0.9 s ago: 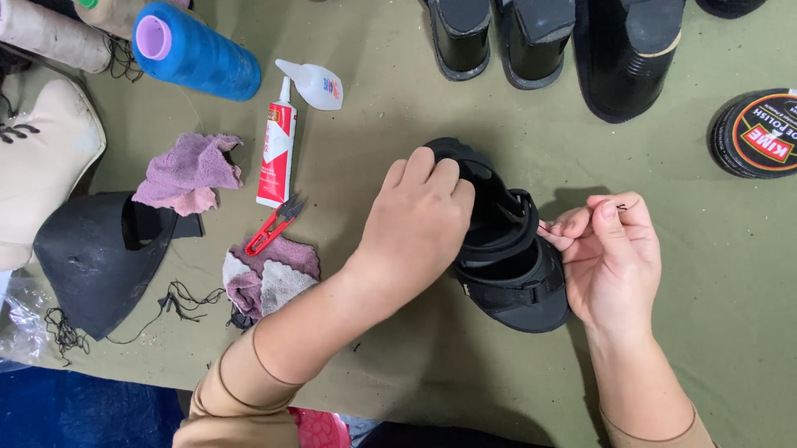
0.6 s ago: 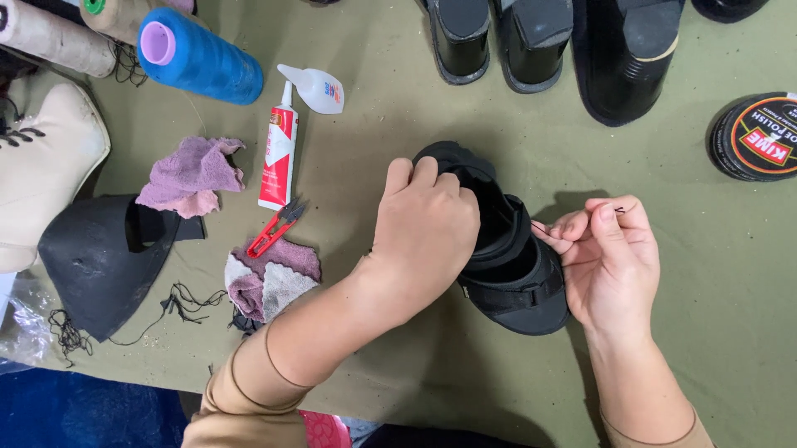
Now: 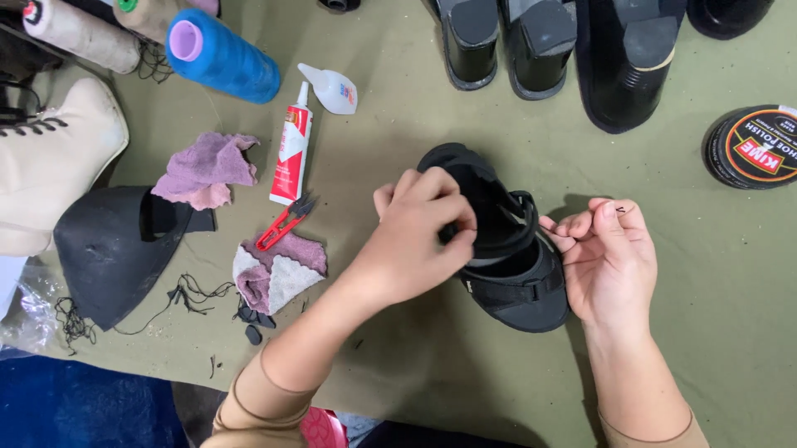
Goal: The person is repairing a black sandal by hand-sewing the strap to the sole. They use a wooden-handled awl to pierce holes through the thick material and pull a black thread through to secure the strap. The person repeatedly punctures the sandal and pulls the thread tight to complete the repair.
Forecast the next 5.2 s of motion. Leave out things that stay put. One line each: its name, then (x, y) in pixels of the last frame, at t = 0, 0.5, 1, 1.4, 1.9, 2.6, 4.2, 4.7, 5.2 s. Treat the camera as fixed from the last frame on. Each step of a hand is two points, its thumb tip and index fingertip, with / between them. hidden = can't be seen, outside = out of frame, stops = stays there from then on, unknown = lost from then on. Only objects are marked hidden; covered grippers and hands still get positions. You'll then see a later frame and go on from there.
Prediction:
black sandal: (498, 243) (499, 256) (482, 258) (452, 290) (426, 293) (425, 302) (412, 316) (418, 316) (400, 327)
black sewing thread: (552, 227) (544, 243) (478, 263) (422, 281) (534, 277) (536, 298) hidden (612, 405) (480, 398)
left hand: (463, 230)/(464, 239) (481, 214)/(472, 209) (488, 170)/(455, 192) (429, 216)/(421, 222) (414, 225)/(395, 229) (407, 233)/(401, 229) (381, 256)/(406, 236) (382, 253)/(408, 236) (359, 291)/(409, 255)
right hand: (605, 205)/(598, 210) (601, 203)/(596, 211) (600, 213)/(588, 214) (653, 225)/(647, 237) outside outside unknown

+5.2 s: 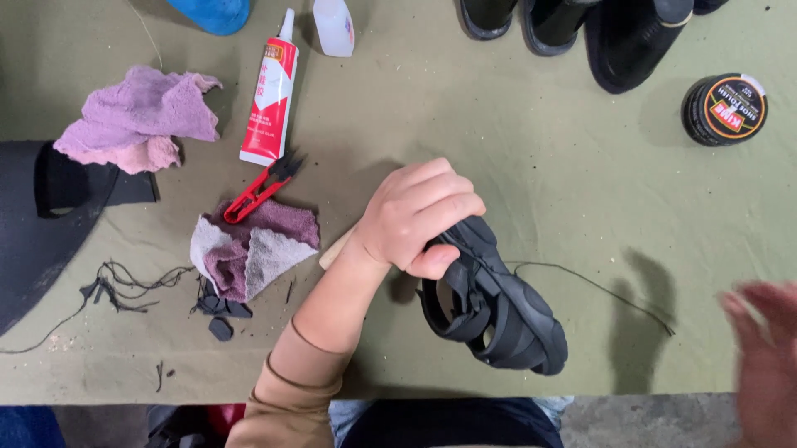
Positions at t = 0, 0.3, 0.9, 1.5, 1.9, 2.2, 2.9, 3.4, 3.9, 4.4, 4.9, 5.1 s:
black sandal: (489, 286) (495, 285) (532, 241) (538, 238) (531, 238) (536, 244) (536, 236) (515, 209) (485, 223) (471, 231) (461, 224) (463, 223)
black sewing thread: (598, 285) (598, 285) (598, 285) (598, 285) (598, 285) (598, 285) (598, 285) (598, 285) (598, 285) (511, 293) (492, 281) (494, 278)
left hand: (451, 248)/(475, 211) (473, 230)/(483, 203) (510, 245)/(517, 232) (511, 256)/(521, 260) (502, 249)/(514, 261) (483, 245)/(487, 254) (449, 239)/(481, 211) (452, 199)/(472, 157) (440, 201)/(461, 156) (439, 200)/(456, 155) (433, 191)/(450, 158) (434, 192)/(451, 157)
right hand: (789, 330)/(776, 289) (539, 327)/(535, 245) (577, 274)/(565, 249) (577, 273)/(566, 253) (576, 268)/(564, 251) (574, 261)/(559, 243) (577, 277)/(567, 245) (531, 254)/(550, 212) (495, 300)/(504, 241) (515, 283)/(507, 268) (509, 273)/(494, 260) (508, 270)/(497, 256)

